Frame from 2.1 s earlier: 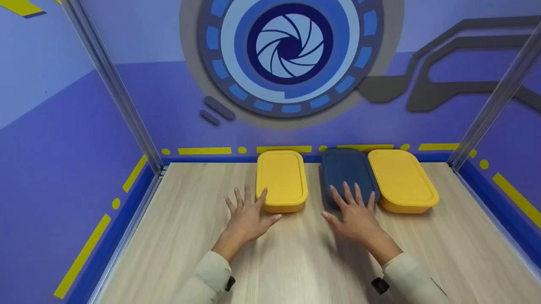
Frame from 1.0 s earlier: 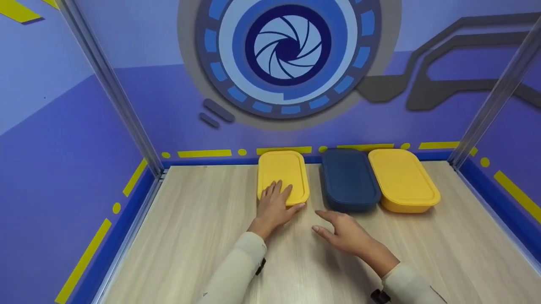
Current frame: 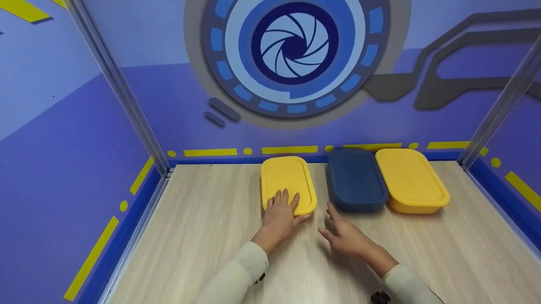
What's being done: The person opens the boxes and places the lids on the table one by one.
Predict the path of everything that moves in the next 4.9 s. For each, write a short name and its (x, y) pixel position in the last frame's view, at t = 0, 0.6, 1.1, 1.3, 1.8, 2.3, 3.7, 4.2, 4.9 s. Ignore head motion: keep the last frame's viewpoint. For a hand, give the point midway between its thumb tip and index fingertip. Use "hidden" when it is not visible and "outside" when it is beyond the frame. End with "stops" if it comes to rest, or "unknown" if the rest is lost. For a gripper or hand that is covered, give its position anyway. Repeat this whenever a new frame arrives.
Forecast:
yellow plastic lid: (288, 185) (298, 203) stops
yellow plastic box base: (289, 194) (298, 211) stops
left hand: (306, 207) (316, 229) (320, 229) (323, 227) stops
right hand: (325, 218) (320, 224) (319, 226) (319, 226) (319, 228) (319, 229) stops

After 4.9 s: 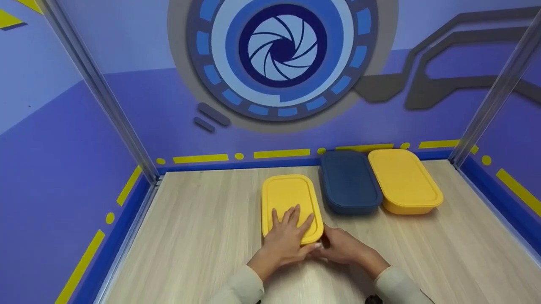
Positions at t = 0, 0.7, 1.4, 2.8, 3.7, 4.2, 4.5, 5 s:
yellow plastic lid: (292, 208) (291, 207) (291, 208) hidden (291, 203) (284, 191) (273, 182) (255, 181)
right hand: (312, 238) (314, 235) (314, 226) (313, 224) (310, 224) (314, 222) stops

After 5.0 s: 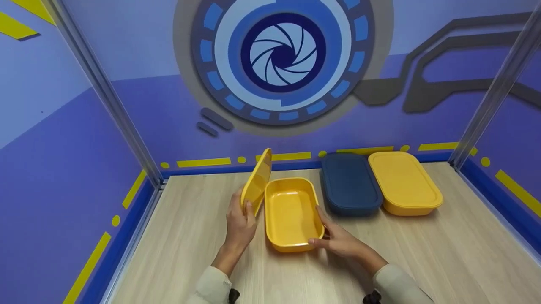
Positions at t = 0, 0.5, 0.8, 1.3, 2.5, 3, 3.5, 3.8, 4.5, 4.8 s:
yellow plastic lid: (257, 183) (245, 197) (243, 199) (236, 198) (220, 213) (217, 211) (200, 207) (198, 207) (196, 211) (191, 213)
left hand: (252, 196) (237, 201) (230, 201) (217, 203) (204, 226) (204, 229) (188, 228) (186, 229) (220, 224) (255, 228)

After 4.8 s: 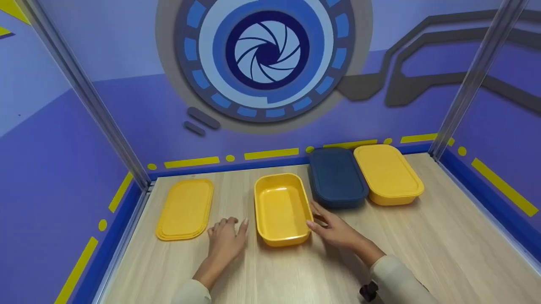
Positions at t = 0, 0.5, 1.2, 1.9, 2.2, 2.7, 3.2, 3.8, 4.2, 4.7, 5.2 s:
yellow plastic box base: (283, 209) (284, 209) (276, 212) (234, 206) (223, 205) (215, 201) (210, 199) stops
left hand: (246, 225) (269, 237) (252, 235) (213, 232) (202, 230) (194, 225) (188, 224) (195, 214) (231, 217) (242, 226) (243, 230)
right hand: (312, 213) (322, 212) (325, 208) (328, 206) (330, 204) (333, 204) (335, 204) (343, 198) (355, 195) (363, 195) (358, 189)

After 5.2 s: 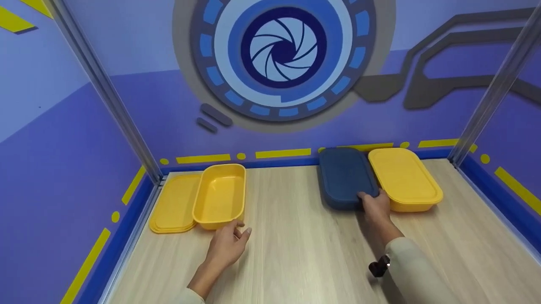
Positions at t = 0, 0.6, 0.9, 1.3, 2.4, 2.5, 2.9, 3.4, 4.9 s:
dark blue lidded box: (347, 178) (348, 181) (343, 192) (338, 213) (327, 213) (327, 212) stops
left hand: (252, 230) (252, 228) (257, 229) (260, 230) (327, 233) (333, 233) (336, 238) (343, 237) (355, 235)
right hand: (371, 193) (369, 197) (367, 208) (364, 229) (351, 230) (349, 228) (348, 228) stops

